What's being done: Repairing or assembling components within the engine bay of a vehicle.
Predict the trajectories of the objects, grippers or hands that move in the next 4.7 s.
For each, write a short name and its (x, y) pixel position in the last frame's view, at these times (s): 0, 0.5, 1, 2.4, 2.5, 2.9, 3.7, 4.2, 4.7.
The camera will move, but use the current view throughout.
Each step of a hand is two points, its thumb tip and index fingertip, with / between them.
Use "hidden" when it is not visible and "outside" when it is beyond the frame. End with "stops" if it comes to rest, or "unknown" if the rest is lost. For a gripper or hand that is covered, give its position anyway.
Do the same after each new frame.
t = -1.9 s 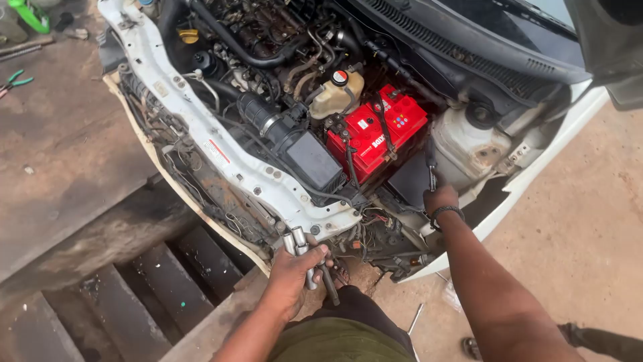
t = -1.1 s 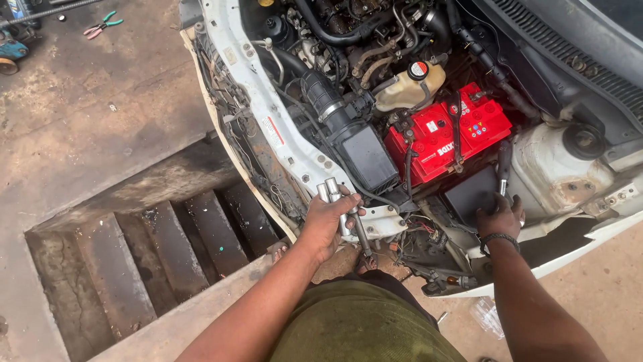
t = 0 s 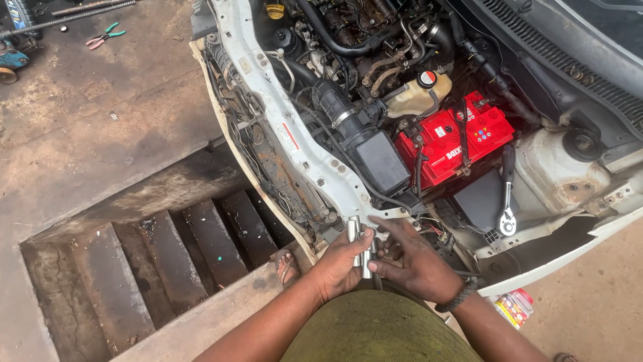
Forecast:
chrome deep socket: (367, 259) (380, 230) hidden (365, 247) (363, 248) (397, 238) (639, 106) stops
chrome deep socket: (353, 229) (335, 237) (317, 244) (354, 233) (351, 230) (347, 228) (391, 238) (411, 238) (526, 149)
chrome deep socket: (361, 252) (353, 253) (339, 261) (353, 255) (351, 254) (345, 253) (389, 266) (396, 262) (388, 268)
dark steel socket extension bar: (377, 274) (361, 278) (348, 282) hidden hidden (360, 268) (404, 268) (412, 262) (399, 266)
left hand: (368, 227)/(371, 229) (354, 237)/(358, 244) (336, 246)/(334, 245) (346, 226)/(368, 241) (346, 224)/(368, 245) (351, 231)/(360, 239) (393, 247)/(399, 230) (399, 240)/(417, 254) (393, 245)/(407, 232)
right hand: (371, 266)/(377, 209) (381, 241)/(376, 220) (372, 200)/(371, 189) (347, 270)/(358, 237) (351, 267)/(358, 243) (368, 253)/(373, 238) (567, 146)/(580, 130) (408, 235)/(393, 227) (529, 150)/(522, 149)

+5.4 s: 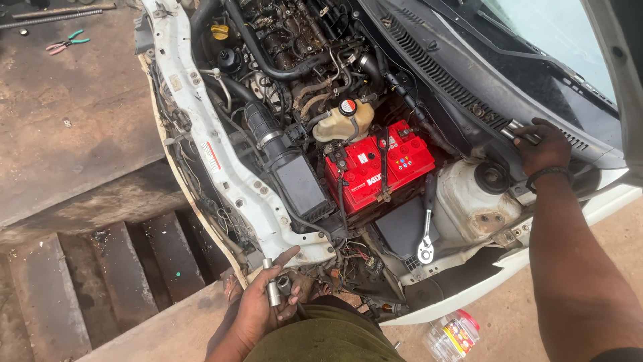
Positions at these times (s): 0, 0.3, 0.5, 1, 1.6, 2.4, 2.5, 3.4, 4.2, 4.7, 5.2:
chrome ratchet wrench with black grip: (428, 217) (428, 217) (428, 217) (428, 217) (428, 217) (428, 217) (428, 217) (428, 217) (428, 217) (446, 217) (493, 228)
chrome deep socket: (515, 137) (531, 134) stops
chrome deep socket: (272, 290) (280, 275) (279, 252) (236, 245) (193, 235) (259, 238) (275, 227) hidden hidden hidden hidden
dark steel socket extension bar: (284, 287) (293, 275) (292, 250) (288, 263) (237, 278) (297, 265) (311, 244) (298, 217) (293, 212) (301, 215) (305, 215)
left hand: (276, 266)/(298, 250) (283, 254)/(303, 241) (281, 230)/(300, 228) (229, 219)/(249, 228) (186, 220)/(208, 225) (247, 231)/(264, 236) (248, 245)/(255, 238) (211, 250)/(220, 246) (287, 219)/(293, 214) (308, 224)/(304, 208) (312, 224)/(315, 210)
right hand: (517, 141)/(522, 133) (487, 166)/(513, 148) (321, 254)/(322, 221) (281, 266)/(278, 260) (235, 291)/(244, 274) (299, 261)/(298, 251) (304, 246)/(307, 238) (293, 207)/(300, 208) (302, 219)/(315, 201) (431, 247)/(446, 256) (520, 248)/(534, 247)

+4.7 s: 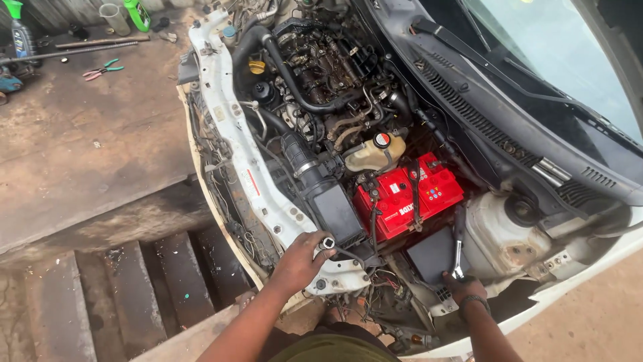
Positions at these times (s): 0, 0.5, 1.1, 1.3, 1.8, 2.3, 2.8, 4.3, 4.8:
chrome ratchet wrench with black grip: (458, 244) (501, 255) (324, 261) (329, 258) (336, 256) (350, 266) (357, 282) (349, 272) (323, 332)
left hand: (334, 253)/(328, 237) (338, 252)/(340, 239) (329, 257)/(334, 240) (330, 257)/(334, 246) (332, 252)/(339, 245) (337, 242)/(339, 234) (335, 230)/(341, 234) (335, 238)/(335, 238) (339, 262)/(342, 244)
right hand: (445, 274)/(460, 283) (534, 274)/(547, 272) (344, 243)/(338, 240) (348, 235)/(342, 233) (337, 241)/(333, 238) (341, 236)/(338, 227) (335, 265)/(330, 246) (365, 290)/(366, 270) (331, 285)/(327, 248)

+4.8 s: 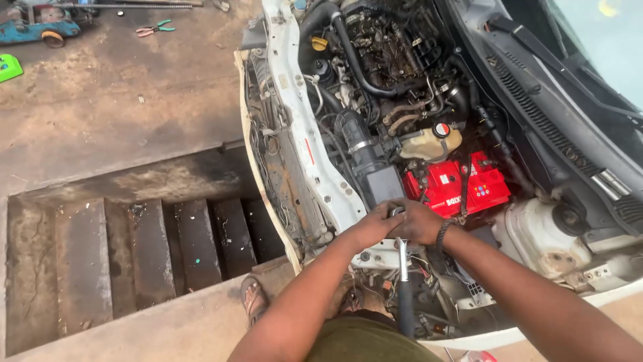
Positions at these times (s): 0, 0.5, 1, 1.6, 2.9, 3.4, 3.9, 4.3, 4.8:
chrome ratchet wrench with black grip: (404, 271) (401, 197) (400, 228) (384, 256) (410, 171) (402, 156) (414, 160) (424, 163) (408, 228)
left hand: (404, 219)/(401, 205) (232, 252)/(235, 244) (179, 287)/(186, 283) (181, 284)/(189, 282) unknown
right hand: (392, 239)/(387, 208) (384, 202)/(361, 187) (370, 212)/(362, 193) (375, 211)/(370, 195) (365, 193)/(351, 188) (359, 183)/(352, 180) (378, 179)/(365, 175) (379, 182)/(367, 172) (384, 178)/(402, 171)

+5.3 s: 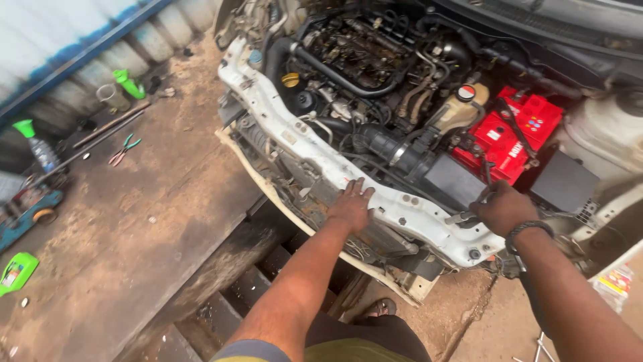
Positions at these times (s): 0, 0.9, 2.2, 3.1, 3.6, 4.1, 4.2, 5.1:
chrome ratchet wrench with black grip: (521, 266) (476, 227) (494, 271) (459, 274) (468, 186) (434, 267) (452, 283) (440, 273)
dark steel socket extension bar: hidden hidden (448, 225) (462, 223) hidden hidden hidden hidden
left hand: (371, 211)/(372, 190) (438, 201)/(445, 193) (501, 212)/(502, 218) (492, 214)/(494, 220) (473, 247)/(484, 237) (469, 232)/(486, 229) (470, 232)/(484, 230) (466, 238)/(481, 237)
right hand: (471, 209)/(488, 198) (444, 221)/(486, 221) (499, 280)/(500, 281) (432, 286)/(452, 295) (460, 154)/(469, 143) (379, 264)/(389, 268) (420, 291)/(429, 294) (389, 278)/(391, 283)

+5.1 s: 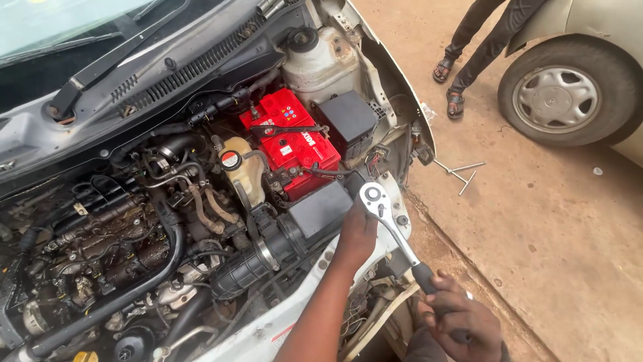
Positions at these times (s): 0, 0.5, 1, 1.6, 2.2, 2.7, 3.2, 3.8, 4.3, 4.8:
chrome ratchet wrench with black grip: (413, 260) (338, 168) (415, 247) (313, 212) (391, 156) (401, 257) (440, 198) (398, 142) (333, 152) (300, 212)
left hand: (373, 207)/(374, 191) (375, 216)/(370, 197) (377, 205)/(372, 191) (379, 206)/(371, 214) (371, 213)/(365, 201) (366, 209)/(361, 203) (373, 216)/(367, 207) (367, 215)/(359, 198) (375, 216)/(366, 206) (371, 217)/(361, 217)
right hand: (410, 329)/(416, 326) (299, 132)/(303, 136) (423, 314)/(436, 313) (269, 257)/(269, 247) (410, 117)/(405, 120) (384, 309)/(386, 302) (493, 183)/(465, 187) (380, 127)/(398, 116) (333, 174)/(319, 149) (331, 220)/(315, 206)

